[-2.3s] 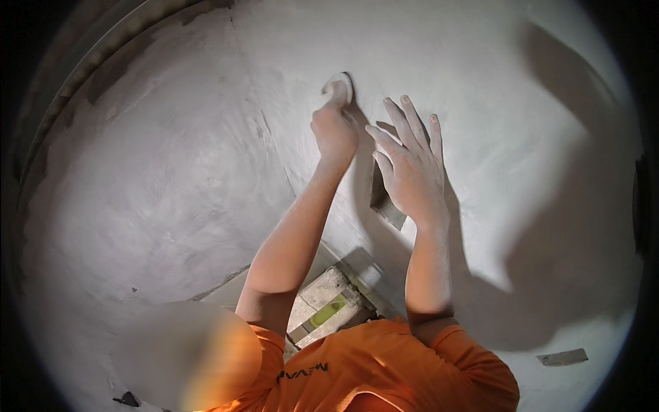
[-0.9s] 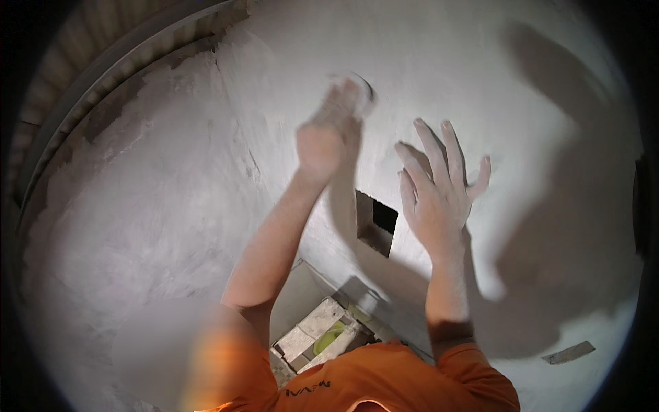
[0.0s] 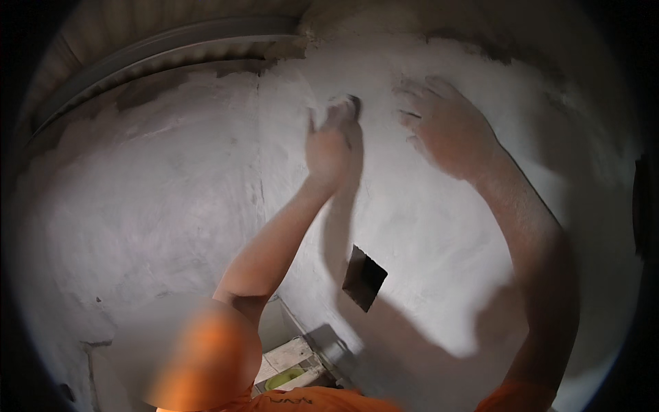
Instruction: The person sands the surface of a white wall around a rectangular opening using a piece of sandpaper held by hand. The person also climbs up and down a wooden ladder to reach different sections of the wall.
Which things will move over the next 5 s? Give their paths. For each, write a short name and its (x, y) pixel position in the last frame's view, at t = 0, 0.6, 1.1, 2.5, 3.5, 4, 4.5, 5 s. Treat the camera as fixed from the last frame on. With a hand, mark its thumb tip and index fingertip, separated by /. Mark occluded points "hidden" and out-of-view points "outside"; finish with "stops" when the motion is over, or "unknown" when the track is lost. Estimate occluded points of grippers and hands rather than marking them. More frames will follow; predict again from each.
folded piece of sandpaper: (344, 108) (338, 118) (302, 112) (306, 94) (312, 98) (288, 93) (291, 95) (308, 102)
left hand: (355, 136)/(356, 109) (340, 140)/(332, 114) (309, 126)/(302, 107) (311, 110)/(309, 93) (311, 113)/(307, 100) (295, 110)/(294, 92) (293, 113)/(294, 99) (300, 118)/(307, 101)
right hand: (414, 132)/(405, 112) (412, 141)/(402, 125) (378, 127)/(360, 113) (353, 113)/(344, 103) (351, 114)/(341, 103) (340, 105)/(337, 102) (338, 110)/(336, 106) (336, 102)/(340, 104)

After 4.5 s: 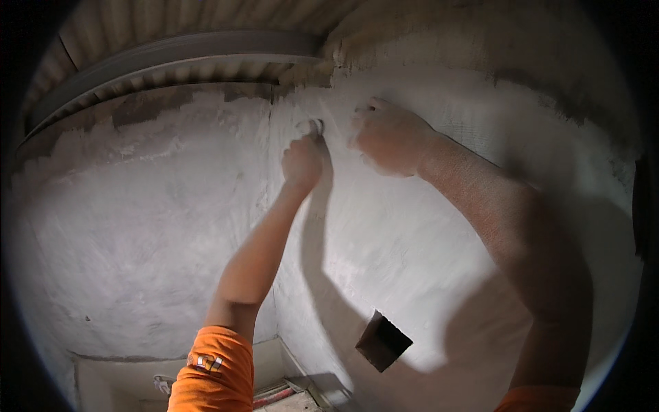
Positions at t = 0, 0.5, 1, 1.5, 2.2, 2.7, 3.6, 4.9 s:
folded piece of sandpaper: (310, 130) (329, 139) (294, 126) (305, 128) (295, 122) (317, 131) (313, 202) (430, 363)
left hand: (311, 151)/(313, 134) (320, 158)/(328, 138) (303, 148)/(306, 134) (310, 150)/(306, 131) (307, 140)/(300, 128) (324, 153)/(316, 128) (317, 224)/(318, 210) (379, 360)/(385, 336)
right hand: (368, 155)/(365, 149) (367, 145)/(370, 147) (363, 146)/(360, 143) (361, 143)/(358, 145) (359, 152)/(356, 148) (360, 154)/(358, 148) (354, 156)/(354, 149) (431, 355)/(434, 342)

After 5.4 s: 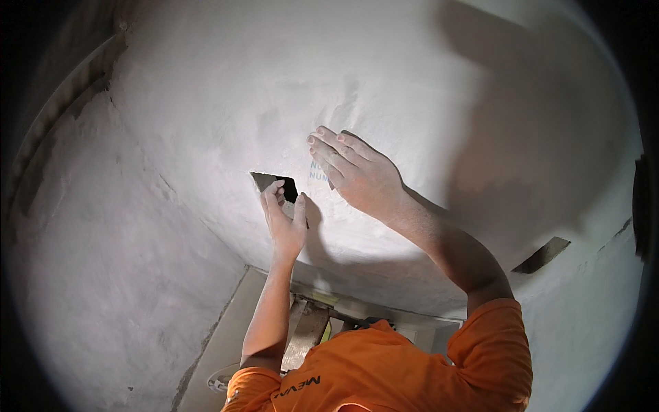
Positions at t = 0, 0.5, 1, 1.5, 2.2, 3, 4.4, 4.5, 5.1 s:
folded piece of sandpaper: (324, 168) (367, 129) (349, 154) (358, 110) (348, 145) (363, 123) (356, 123) (323, 99) (349, 110)
left hand: (301, 198)/(283, 183) (326, 200)/(293, 186) (306, 186)/(296, 184) (304, 192)/(299, 189) (348, 168)/(314, 131) (341, 152)/(355, 117) (355, 140)/(346, 151) (334, 130)/(330, 141) (341, 123)/(336, 126)
right hand: (334, 162)/(325, 136) (370, 138)/(359, 106) (362, 149)/(352, 127) (371, 117)/(355, 91) (361, 141)/(351, 131) (395, 115)/(386, 110) (386, 89)/(379, 66) (387, 87)/(379, 63) (411, 93)/(403, 78)

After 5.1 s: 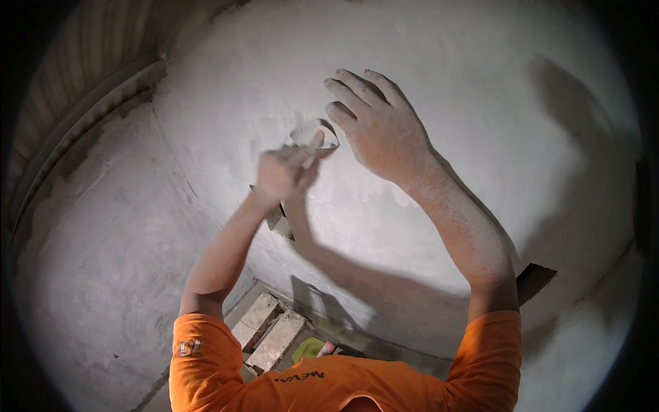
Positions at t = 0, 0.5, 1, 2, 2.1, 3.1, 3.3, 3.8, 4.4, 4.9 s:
folded piece of sandpaper: (314, 137) (263, 104) (294, 145) (240, 103) (239, 104) (240, 97) (278, 105) (245, 89) (283, 105) (369, 132)
left hand: (306, 147)/(305, 150) (281, 132)/(283, 127) (289, 160)/(293, 154) (257, 117)/(255, 125) (249, 109)/(248, 120) (250, 108)/(252, 117) (287, 125)/(283, 122) (252, 101)/(253, 108) (284, 125)/(287, 120) (361, 141)/(373, 126)
right hand: (344, 119)/(339, 108) (351, 119)/(344, 112) (352, 123)/(347, 116) (302, 85)/(291, 72) (303, 85)/(292, 72) (299, 86)/(293, 79) (302, 86)/(295, 82) (296, 88)/(290, 79) (307, 101)/(291, 93) (375, 139)/(374, 131)

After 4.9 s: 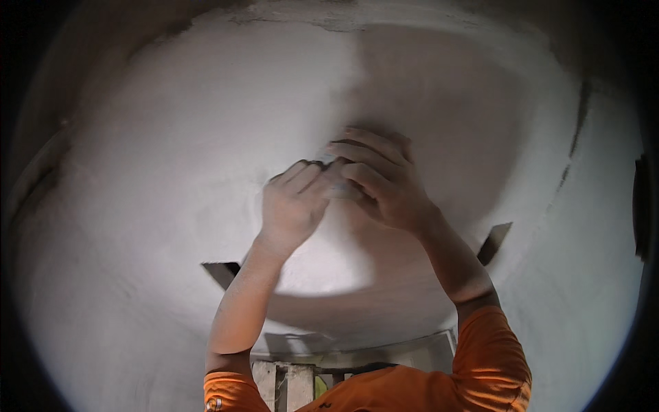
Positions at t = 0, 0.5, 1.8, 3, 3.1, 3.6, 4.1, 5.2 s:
folded piece of sandpaper: (338, 173) (496, 166) (503, 191) (514, 203) (523, 203) (469, 200) (490, 201) (478, 220)
left hand: (327, 184)/(339, 166) (447, 186)/(467, 150) (472, 179)/(487, 165) (479, 187)/(496, 169) (483, 179)/(499, 160) (471, 149)/(485, 132) (455, 152)/(475, 136) (428, 197)/(452, 174)
right hand: (347, 178)/(346, 172) (491, 172)/(495, 151) (501, 211)/(509, 182) (503, 223)/(517, 197) (513, 221)/(526, 199) (465, 222)/(475, 193) (482, 220)/(493, 197) (471, 236)/(483, 209)

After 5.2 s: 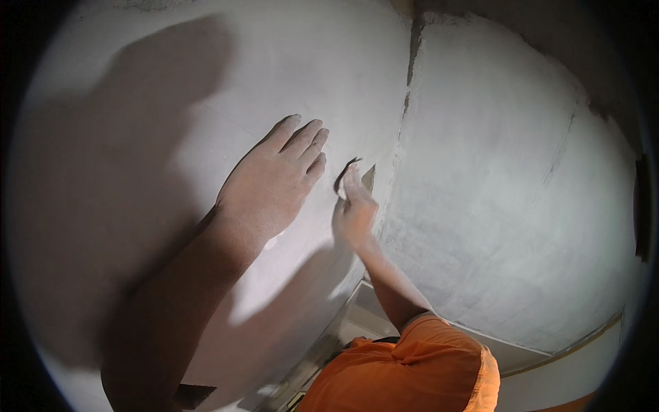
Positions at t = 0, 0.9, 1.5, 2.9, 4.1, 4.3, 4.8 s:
folded piece of sandpaper: (348, 178) (381, 161) (388, 146) (380, 151) (354, 168) (353, 181) (348, 176)
left hand: (299, 182)/(314, 149) (355, 151)/(368, 129) (356, 150)/(369, 129) (358, 148)/(366, 128) (319, 179)/(326, 152) (320, 184)/(326, 157) (284, 193)/(289, 170)
right hand: (348, 195)/(349, 166) (377, 177)/(376, 165) (385, 161)/(383, 153) (372, 161)/(369, 154) (347, 191)/(347, 172) (352, 199)/(353, 177) (346, 203)/(343, 175)

